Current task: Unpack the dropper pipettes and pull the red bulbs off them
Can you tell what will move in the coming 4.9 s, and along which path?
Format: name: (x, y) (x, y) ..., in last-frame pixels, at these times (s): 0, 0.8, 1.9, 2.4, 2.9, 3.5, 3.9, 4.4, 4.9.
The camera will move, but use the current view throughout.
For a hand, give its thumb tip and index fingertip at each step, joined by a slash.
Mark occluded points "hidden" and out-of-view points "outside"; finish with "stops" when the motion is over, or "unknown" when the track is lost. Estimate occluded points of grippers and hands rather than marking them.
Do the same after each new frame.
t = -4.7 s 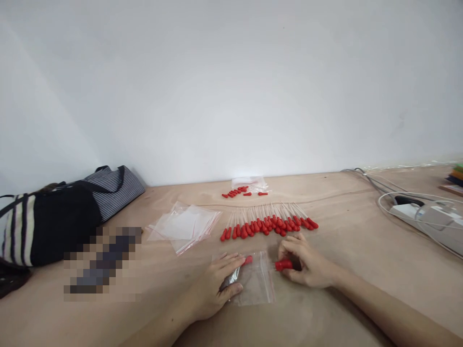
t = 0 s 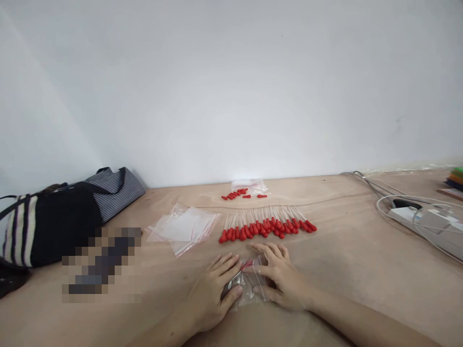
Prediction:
clear zip bag: (245, 285) (245, 285) (206, 285) (181, 242) (170, 241) (171, 246) stops
small bunch of red-bulb droppers: (248, 266) (254, 274) (239, 231) hidden hidden hidden hidden hidden hidden
red rubber bulb: hidden hidden hidden hidden hidden (220, 231) (233, 241) (246, 256) (248, 258)
clear glass pipette tube: hidden hidden hidden hidden hidden hidden (254, 235) (259, 255) (258, 258)
left hand: (240, 291)/(245, 263) (242, 293)/(243, 260) (193, 271)/(194, 256) (184, 221)/(183, 210) (200, 229)/(199, 221) (220, 233)/(221, 232) (229, 246)/(230, 240) (248, 260)/(253, 255) (248, 259)/(249, 268)
right hand: (255, 294)/(244, 270) (262, 275)/(260, 273) (236, 236)/(235, 238) (272, 251)/(268, 250) (278, 253)/(273, 253) (276, 255)/(271, 257) (271, 257)/(266, 248) (261, 256)/(257, 252) (262, 258)/(259, 260)

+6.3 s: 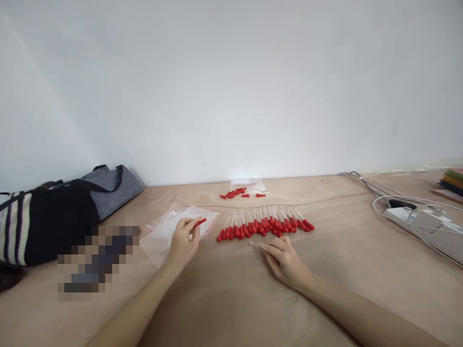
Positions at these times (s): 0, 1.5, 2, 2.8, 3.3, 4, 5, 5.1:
red rubber bulb: (200, 222) (189, 232) (189, 232) (189, 232) (189, 232) (191, 233) (211, 246) (213, 248)
clear glass pipette tube: (256, 245) (256, 258) stops
red rubber bulb: hidden (239, 253) (251, 257) (253, 258) (252, 258) (220, 246) stops
clear glass pipette tube: hidden (259, 239) (262, 255) (262, 259) (261, 260) (265, 241) (259, 255) (259, 257)
left hand: (199, 227)/(204, 219) (230, 257)/(235, 248) (252, 260)/(255, 256) (248, 258)/(250, 267) (246, 258)/(245, 267) (202, 230)/(198, 229) (211, 242)/(209, 245) (211, 241)/(209, 244)
right hand: (268, 252)/(257, 246) (271, 256)/(268, 242) (265, 253)/(257, 254) (264, 258)/(261, 261) (267, 257)/(263, 260) (274, 251)/(261, 245) (266, 259)/(253, 251) (268, 258)/(254, 251)

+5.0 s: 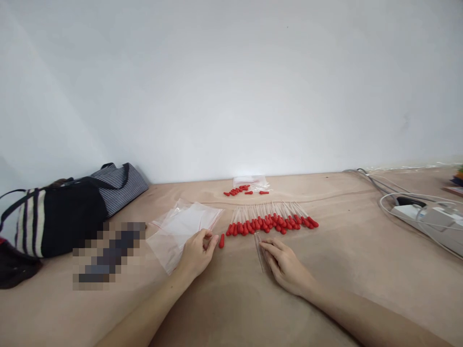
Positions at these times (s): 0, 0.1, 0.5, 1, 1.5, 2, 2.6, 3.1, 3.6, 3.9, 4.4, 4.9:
red rubber bulb: hidden hidden (228, 232) (231, 235) (255, 257) (256, 262) (207, 232) (212, 237) stops
clear glass pipette tube: hidden hidden hidden (250, 226) (267, 256) (267, 262) (269, 238) (263, 250) stops
red rubber bulb: hidden hidden hidden hidden hidden hidden hidden hidden hidden (239, 230) (247, 257) (250, 275)
clear glass pipette tube: hidden hidden hidden hidden hidden hidden hidden hidden hidden hidden (258, 247) (264, 271)
left hand: (215, 238)/(213, 241) (215, 236)/(213, 240) (234, 236)/(233, 229) (227, 240)/(229, 231) (254, 262)/(259, 255) (249, 259)/(249, 268) (208, 238)/(211, 231) (213, 239)/(215, 238) (240, 236)/(245, 228) (239, 231)/(244, 228) (242, 264)/(250, 261) (234, 258)/(235, 261)
right hand: (269, 254)/(256, 247) (271, 254)/(257, 247) (277, 250)/(267, 245) (279, 252)/(267, 243) (269, 257)/(261, 255) (273, 259)/(270, 264) (279, 246)/(268, 241) (266, 247)/(258, 245) (272, 249)/(264, 241) (272, 249)/(266, 242) (267, 253)/(259, 244) (264, 269)/(262, 260)

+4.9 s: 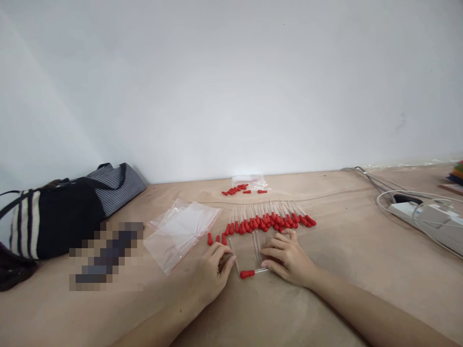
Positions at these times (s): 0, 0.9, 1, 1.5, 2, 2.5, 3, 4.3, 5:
clear glass pipette tube: (234, 257) (234, 257) (234, 257) (234, 257) (234, 257) (234, 257) (252, 249) (250, 260) (250, 260)
red rubber bulb: (247, 274) (253, 273) (246, 266) (244, 264) (201, 239) (204, 240) stops
clear glass pipette tube: (262, 270) (262, 271) (259, 265) (262, 266) (268, 241) (262, 248) (262, 253) stops
clear glass pipette tube: hidden hidden hidden hidden hidden hidden hidden (246, 226) (259, 230)
left hand: (232, 257)/(233, 260) (250, 271)/(251, 268) (252, 274)/(253, 269) (238, 263)/(238, 271) (202, 241)/(205, 235) (218, 250)/(219, 242) (252, 267)/(258, 252) (231, 237)/(231, 235) (237, 240)/(236, 239)
right hand: (262, 267)/(260, 259) (265, 269)/(269, 270) (263, 265)/(264, 266) (269, 265)/(267, 270) (277, 249)/(269, 247) (270, 248)/(262, 245) (267, 251)/(259, 249) (268, 248)/(263, 245) (270, 248)/(266, 234)

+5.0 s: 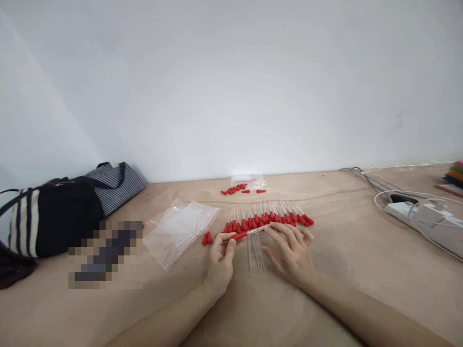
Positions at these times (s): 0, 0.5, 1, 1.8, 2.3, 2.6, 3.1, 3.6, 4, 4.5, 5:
red rubber bulb: (239, 236) (248, 252) (250, 261) (203, 245) (208, 249) (208, 248) (208, 248) (208, 248) (208, 248) (208, 248) hidden
clear glass pipette tube: (258, 229) (261, 252) (262, 261) (269, 238) (263, 247) (262, 251) stops
dropper pipette with red bulb: hidden hidden hidden hidden hidden hidden hidden hidden hidden (239, 228) (241, 214)
left hand: (236, 239)/(235, 238) (247, 254)/(250, 251) (248, 258)/(247, 266) (203, 249)/(206, 242) (209, 252)/(208, 252) (211, 251)/(209, 249) (232, 239)/(233, 236) (237, 258)/(242, 261) (244, 257)/(250, 261) (243, 233)/(246, 229) (235, 225)/(240, 221)
right hand: (268, 246)/(264, 233) (268, 253)/(259, 253) (266, 260)/(262, 262) (277, 245)/(271, 243) (270, 247)/(260, 236) (268, 250)/(258, 240) (266, 250)/(259, 244) (268, 249)/(261, 247) (266, 252)/(260, 254) (267, 249)/(261, 249) (270, 246)/(264, 239)

